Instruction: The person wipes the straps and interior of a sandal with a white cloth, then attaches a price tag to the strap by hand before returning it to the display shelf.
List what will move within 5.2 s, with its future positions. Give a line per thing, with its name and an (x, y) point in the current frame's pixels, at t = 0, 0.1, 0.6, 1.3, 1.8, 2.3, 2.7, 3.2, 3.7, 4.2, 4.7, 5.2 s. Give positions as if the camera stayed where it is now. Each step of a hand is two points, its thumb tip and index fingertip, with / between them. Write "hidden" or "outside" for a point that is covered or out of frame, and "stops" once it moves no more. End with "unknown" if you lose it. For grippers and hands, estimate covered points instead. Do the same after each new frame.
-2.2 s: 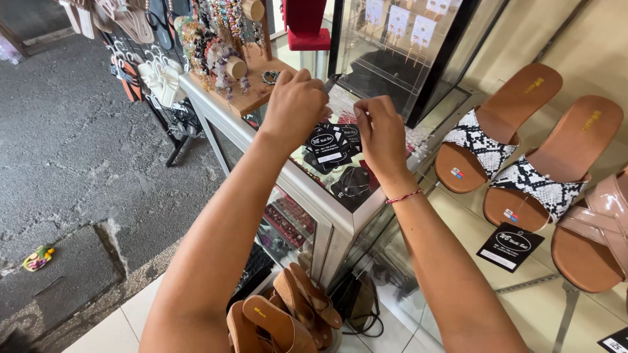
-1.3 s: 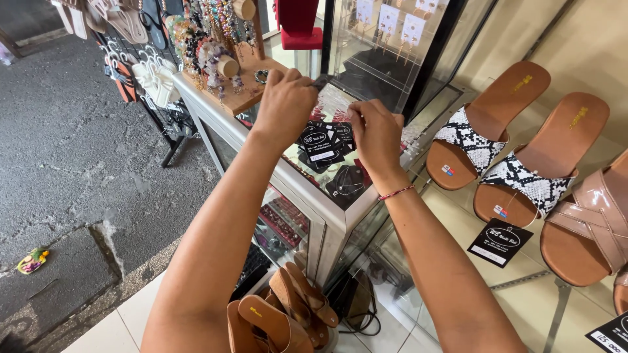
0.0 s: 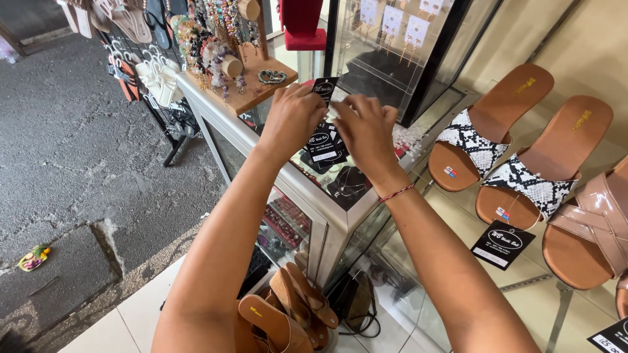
black price tag: (324, 90) (328, 93) (316, 98) (314, 99) (323, 163) (342, 249) (347, 289) outside outside outside outside outside
clear plastic loop fastener: hidden hidden (352, 109) (394, 101) (405, 217) hidden hidden hidden outside outside hidden hidden
left hand: (324, 110)/(320, 110) (327, 112)/(324, 110) (313, 120)/(311, 119) (315, 120)/(311, 113) (334, 175)/(332, 190) (349, 266)/(353, 267) (358, 318)/(360, 312) outside outside outside outside outside
right hand: (335, 123)/(334, 110) (334, 120)/(336, 115) (353, 112)/(353, 114) (423, 99)/(418, 97) (400, 194)/(398, 189) (360, 297)/(355, 293) (356, 340)/(356, 335) outside outside outside outside outside

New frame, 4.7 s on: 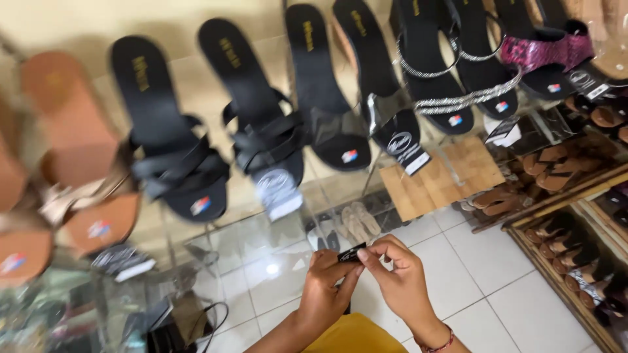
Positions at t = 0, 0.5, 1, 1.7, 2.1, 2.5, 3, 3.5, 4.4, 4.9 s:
black price tag: (351, 253) (388, 224) (403, 215) (423, 202) (485, 191) (520, 218) (562, 243) (595, 191) outside outside
clear plastic loop fastener: hidden hidden hidden hidden (494, 196) (523, 220) (560, 239) (588, 174) outside hidden
left hand: (358, 273)/(357, 269) (393, 235)/(390, 233) (397, 228)/(400, 221) (436, 213)/(432, 210) (486, 194)/(459, 176) (527, 219)/(521, 207) (572, 250)/(563, 237) outside outside outside
right hand: (362, 256)/(365, 260) (434, 187)/(431, 190) (454, 167)/(452, 169) (486, 157)/(487, 158) (494, 194)/(487, 190) (528, 221)/(517, 215) (565, 242)/(562, 234) (607, 191)/(594, 186) outside outside

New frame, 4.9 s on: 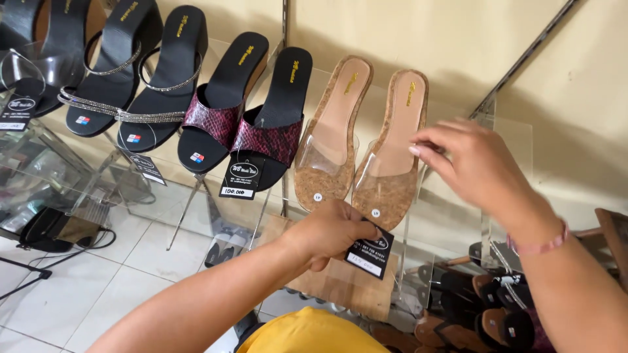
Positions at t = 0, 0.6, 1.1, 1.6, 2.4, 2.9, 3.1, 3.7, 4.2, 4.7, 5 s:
black price tag: (370, 250) (382, 224) (374, 207) (380, 203) (377, 194) (385, 201) (388, 203) (388, 201) stops
clear plastic loop fastener: hidden hidden (395, 143) (402, 143) (412, 133) (400, 142) (399, 144) (400, 143) (397, 139) stops
left hand: (376, 230)/(365, 245) (389, 208)/(370, 223) (382, 200)/(380, 181) (379, 207)/(397, 189) (395, 146)/(396, 139) stops
right hand: (410, 152)/(407, 143) (396, 180)/(389, 173) (411, 143)/(403, 137) (414, 128)/(408, 117) (428, 116)/(417, 102) (415, 147)/(407, 140) (413, 153)/(404, 144) (409, 147)/(405, 138) (406, 144)/(401, 135) stops

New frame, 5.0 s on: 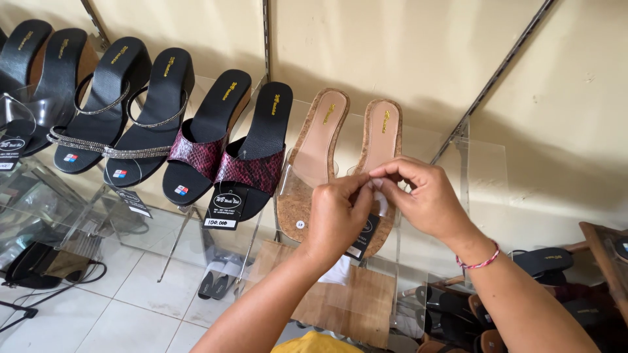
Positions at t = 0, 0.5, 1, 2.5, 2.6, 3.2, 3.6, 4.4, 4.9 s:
clear plastic loop fastener: (371, 180) (365, 185) (342, 229) hidden hidden hidden hidden hidden hidden
white cloth: (336, 271) (336, 271) (336, 271) outside outside outside outside outside outside
left hand: (369, 186)/(372, 177) (358, 182)/(358, 148) (330, 195)/(322, 167) outside outside outside outside outside outside
right hand: (378, 184)/(374, 176) (396, 179)/(390, 158) outside outside outside outside outside outside outside

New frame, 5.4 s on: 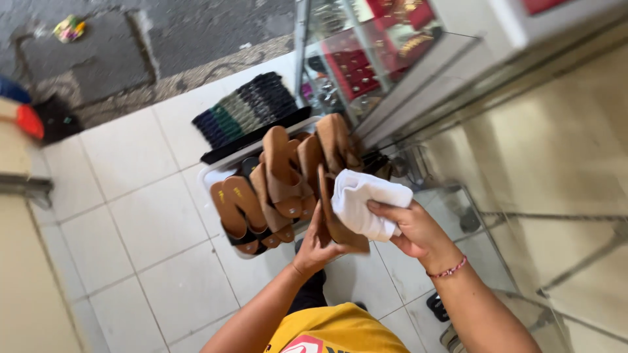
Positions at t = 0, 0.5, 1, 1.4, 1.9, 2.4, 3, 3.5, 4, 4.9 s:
white cloth: (367, 204) (407, 322) outside outside outside outside outside outside outside outside
tan wedge sandal with glossy beige strap: (337, 216) (400, 235) (477, 348) outside outside outside (529, 307) outside (537, 321) (539, 336)
left hand: (343, 248)/(328, 198) (372, 241)/(401, 253) (473, 347)/(476, 338) outside outside (559, 342)/(546, 349) (540, 293)/(533, 310) outside/(549, 349) (539, 310)/(534, 327) (547, 315)/(566, 350)
right hand: (373, 204)/(363, 191) (408, 338)/(412, 314) outside outside outside outside outside outside outside outside

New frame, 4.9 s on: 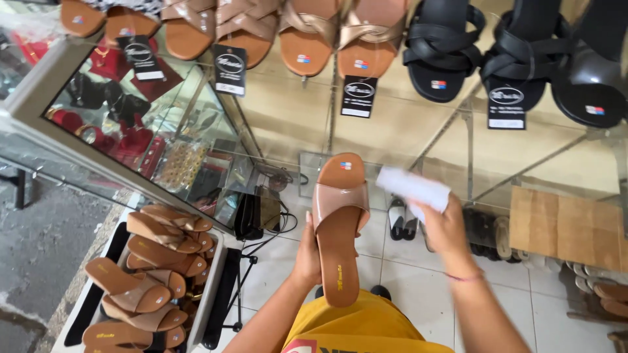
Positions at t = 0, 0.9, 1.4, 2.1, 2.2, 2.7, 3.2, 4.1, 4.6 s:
white cloth: (413, 189) (346, 256) (341, 245) (394, 255) (396, 261) (386, 234) (351, 241) (355, 297) (343, 302)
tan wedge sandal with glossy beige strap: (341, 226) (343, 211) (342, 197) (326, 283) (324, 288) (340, 231) (351, 215) (334, 201) (322, 199)
left hand: (306, 217)/(349, 220) (309, 214)/(334, 209) (316, 204)/(344, 202) (326, 242)/(339, 261) (327, 246)/(337, 265) (308, 212)/(325, 219) (320, 205)/(332, 215) (305, 188)/(330, 195) (294, 191)/(319, 188)
right hand: (412, 198)/(412, 178) (358, 277)/(339, 250) (344, 266)/(334, 241) (409, 276)/(389, 274) (408, 284)/(390, 284) (386, 248)/(388, 228) (359, 265)/(346, 240) (365, 305)/(351, 279) (349, 316)/(332, 298)

